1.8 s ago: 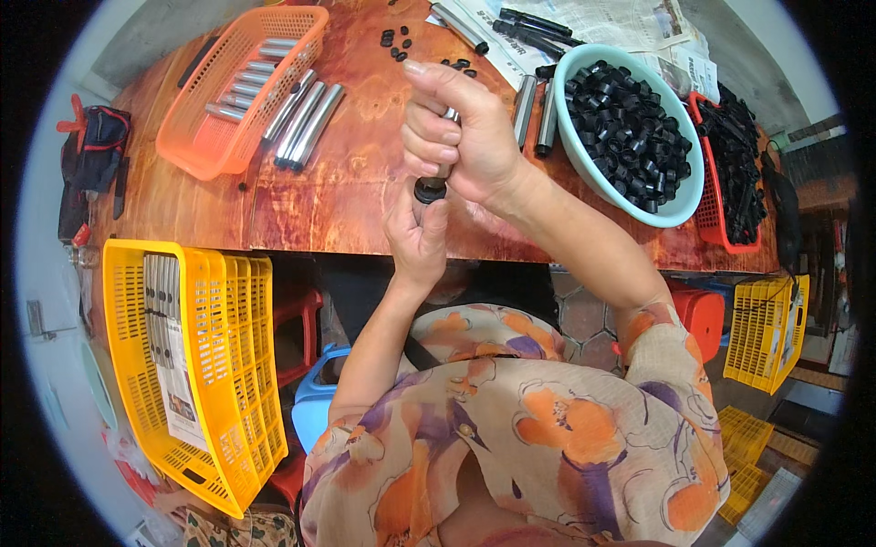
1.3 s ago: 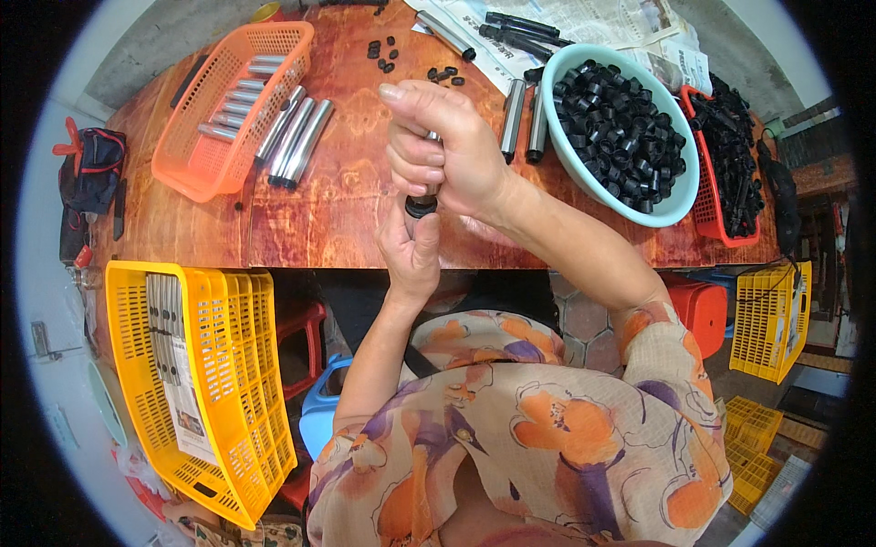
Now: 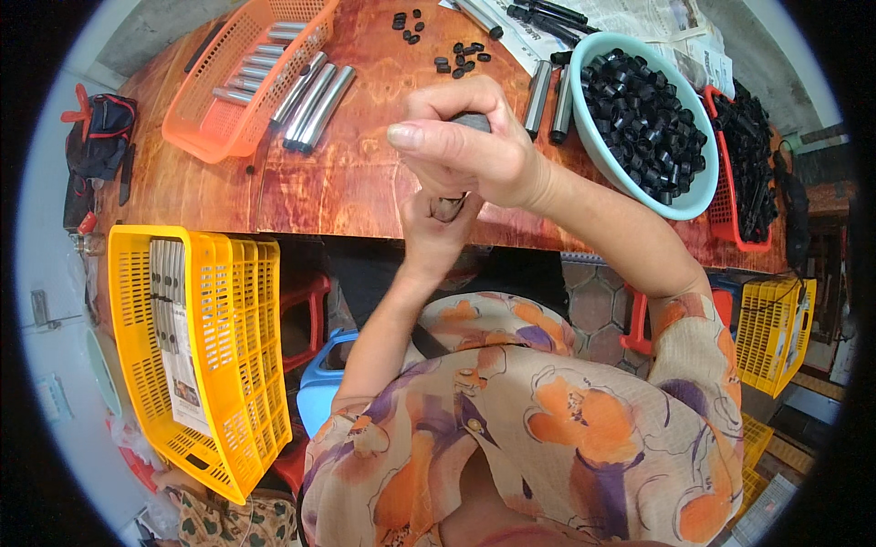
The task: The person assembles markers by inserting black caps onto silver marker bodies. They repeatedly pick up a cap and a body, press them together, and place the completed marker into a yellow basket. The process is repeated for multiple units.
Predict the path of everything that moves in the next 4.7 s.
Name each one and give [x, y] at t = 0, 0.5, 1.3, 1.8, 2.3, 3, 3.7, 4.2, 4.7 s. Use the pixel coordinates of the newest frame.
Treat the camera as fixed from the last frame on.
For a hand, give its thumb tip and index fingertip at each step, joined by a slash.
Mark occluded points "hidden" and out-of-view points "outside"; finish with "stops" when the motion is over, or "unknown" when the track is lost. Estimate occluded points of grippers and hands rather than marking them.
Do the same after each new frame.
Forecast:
metal rod tool with dark tip: [463, 144] [479, 156] [492, 133] [547, 89] [505, 157] [484, 147] [504, 100] [480, 111] [480, 106]
silver tube with black cap: [445, 209] [448, 208] [456, 188] [453, 165] [457, 168] [447, 165] stops
left hand: [477, 192]/[458, 205] [476, 193]/[460, 188] [484, 177]/[471, 174] [490, 158]/[472, 168] [485, 166]/[475, 153] [475, 156]/[464, 158] [471, 148]/[459, 168] [468, 162]/[454, 170] [471, 157]/[459, 165]
right hand: [400, 138]/[458, 164] [430, 102]/[461, 151] [444, 81]/[478, 132] [483, 41]/[486, 72] [468, 158]/[466, 144] [451, 165]/[455, 139] [515, 24]/[491, 27] [483, 40]/[474, 44] [489, 36]/[479, 40]

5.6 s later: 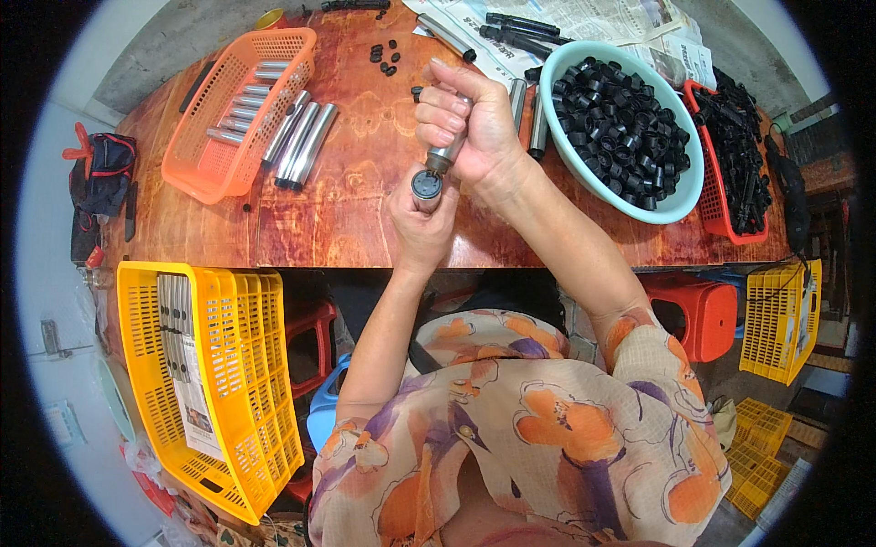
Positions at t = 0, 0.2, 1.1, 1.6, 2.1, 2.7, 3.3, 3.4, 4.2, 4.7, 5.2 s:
metal rod tool with dark tip: [450, 134] [450, 132] [437, 131] [431, 136] [413, 169] [440, 135] [479, 129] [513, 125] [531, 235] [533, 233] [499, 133]
silver tube with black cap: [426, 193] [426, 193] [432, 192] [430, 195] [425, 217] [441, 195] [452, 181] [411, 161] [342, 151] stops
silver tube with black cap: [517, 104] [517, 104] [517, 104] [517, 104] [517, 104] [517, 104] [517, 104] [517, 104] [517, 104] [475, 102] [429, 177]
left hand: [452, 179]/[437, 194] [449, 179]/[445, 183] [455, 180]/[448, 181] [452, 183]/[447, 186] [472, 211]/[461, 178] [476, 195]/[459, 207] [466, 187]/[448, 184] [435, 175]/[401, 166] [473, 110]/[454, 91] [485, 112]/[463, 110] [430, 173]/[440, 171]
right hand: [439, 63]/[443, 78] [438, 58]/[449, 78] [378, 99]/[388, 89] [368, 116]/[376, 100] [368, 175]/[365, 176] [400, 120]/[390, 125] [453, 81]/[453, 77] [512, 59]/[520, 60] [522, 203]/[529, 201] [521, 203]/[528, 200] [492, 77]/[503, 70]

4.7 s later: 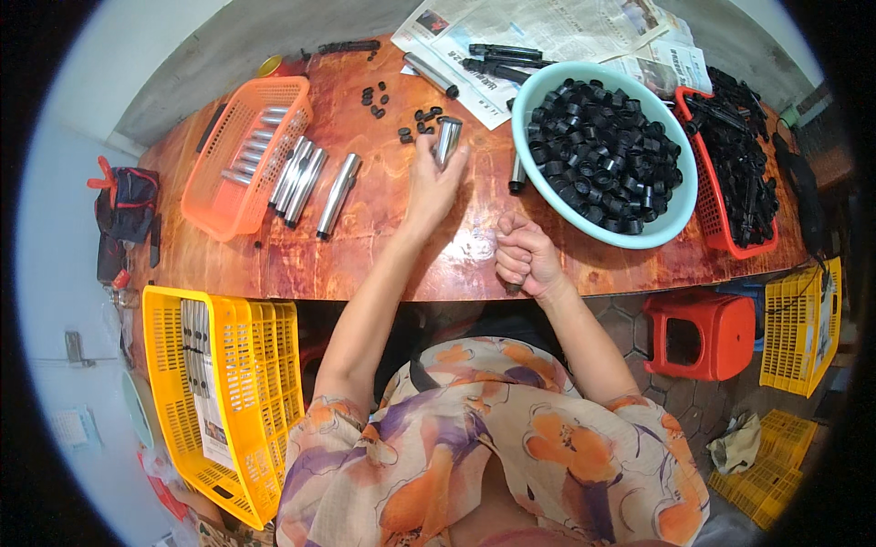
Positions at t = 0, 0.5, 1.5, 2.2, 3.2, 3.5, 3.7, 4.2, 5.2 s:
metal rod tool with dark tip: [516, 265] [461, 175] [440, 174] [427, 179] [410, 173] [388, 188] [385, 208] [397, 193] [507, 260]
silver tube with black cap: [446, 144] [399, 221] [413, 227] [412, 228] [407, 233] [402, 243] [414, 253] [425, 246] [333, 203]
left hand: [465, 149]/[446, 148] [407, 216]/[420, 212] [426, 227]/[424, 227] [433, 222]/[426, 229] [433, 220]/[425, 230] [437, 228]/[423, 231] [461, 251]/[451, 234] [465, 241]/[454, 250] [372, 188]/[354, 171]
right hand: [503, 236]/[510, 233] [449, 123]/[459, 114] [427, 124]/[435, 117] [411, 124]/[413, 118] [377, 145]/[370, 149] [351, 174]/[345, 179] [358, 207]/[349, 216] [368, 182]/[358, 188] [480, 241]/[481, 239]

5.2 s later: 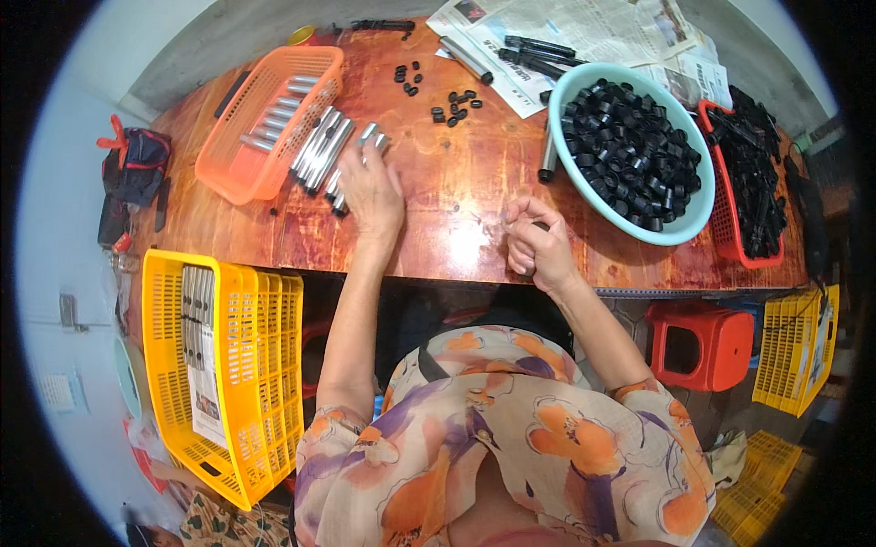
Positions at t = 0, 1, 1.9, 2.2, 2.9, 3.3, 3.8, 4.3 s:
metal rod tool with dark tip: [534, 243] [539, 256] [500, 150] [503, 150] [501, 148] [494, 138] [490, 134] [479, 197]
silver tube with black cap: [549, 150] [479, 158] [469, 197] [470, 197] [473, 194] [472, 192] [472, 195] hidden
left hand: [399, 163]/[384, 144] [495, 162]/[474, 156] [491, 199]/[471, 184] [491, 198]/[472, 184] [490, 196]/[472, 181] [492, 192]/[469, 177] [492, 193]/[471, 179] [517, 237]/[511, 203]
right hand: [509, 222]/[510, 221] [519, 237]/[520, 234] [494, 98]/[501, 92] [498, 97]/[505, 91] [497, 95]/[499, 90] [478, 92]/[471, 91] [464, 103]/[455, 106] [454, 210]/[442, 221]

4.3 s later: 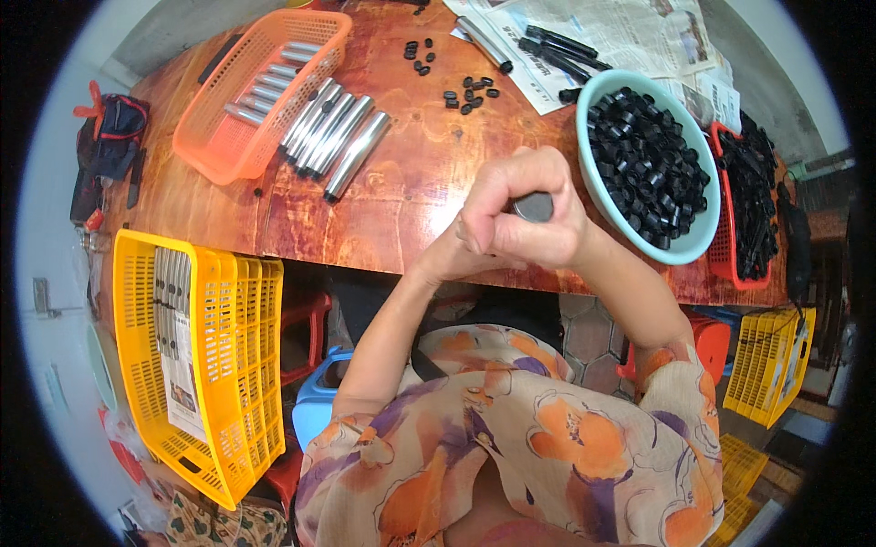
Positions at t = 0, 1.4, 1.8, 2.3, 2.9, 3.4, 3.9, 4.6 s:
metal rod tool with dark tip: [527, 212] [639, 122] hidden hidden hidden hidden hidden hidden
silver tube with black cap: hidden [459, 184] [280, 190] [167, 355] [197, 336] [200, 347] [174, 342] [159, 335]
left hand: [532, 242]/[528, 206] [452, 193]/[438, 184] [298, 199]/[306, 194] [155, 345]/[161, 341] [189, 332]/[193, 335] [199, 354]/[192, 346] [188, 341]/[180, 336] [161, 316]/[149, 308]
right hand: [496, 222]/[482, 234] [627, 125]/[631, 114] [635, 168]/[630, 139] [648, 166]/[659, 144] [549, 227]/[547, 210] [544, 227]/[542, 210] [548, 225]/[547, 207] [381, 143]/[361, 132]

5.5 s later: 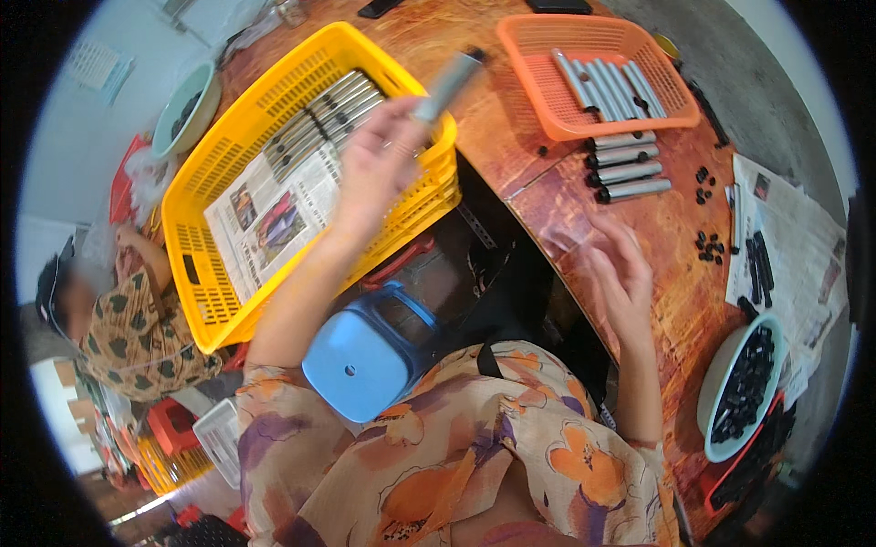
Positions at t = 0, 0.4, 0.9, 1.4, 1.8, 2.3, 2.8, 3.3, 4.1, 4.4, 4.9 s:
silver tube with black cap: [626, 174] [626, 174] [626, 174] [625, 195] [612, 219] [317, 121] [298, 179] [303, 161] [293, 174] stops
silver tube with black cap: [446, 90] [297, 170] [298, 151] stops
silver tube with black cap: [623, 157] [623, 157] [623, 157] [623, 157] [623, 157] [623, 157] [623, 157] [615, 171] [579, 201] [374, 107] [314, 181]
left hand: [411, 123]/[416, 109] [297, 182]/[290, 173] [302, 173]/[297, 165] [329, 133]/[324, 114] [555, 229]/[561, 198] [312, 149]/[307, 139] [303, 186]/[296, 176] [301, 170]/[295, 157] [556, 232]/[568, 221] [357, 149]/[358, 133] [307, 196]/[301, 187]
right hand: [595, 252]/[594, 223] [624, 297]/[624, 284] [633, 273]/[633, 261] [644, 212]/[643, 191] [605, 233]/[599, 202] [623, 254]/[620, 241] [631, 263]/[625, 254] [640, 189]/[646, 164] [571, 232]/[562, 205] [616, 248]/[615, 233] [643, 258]/[637, 258]

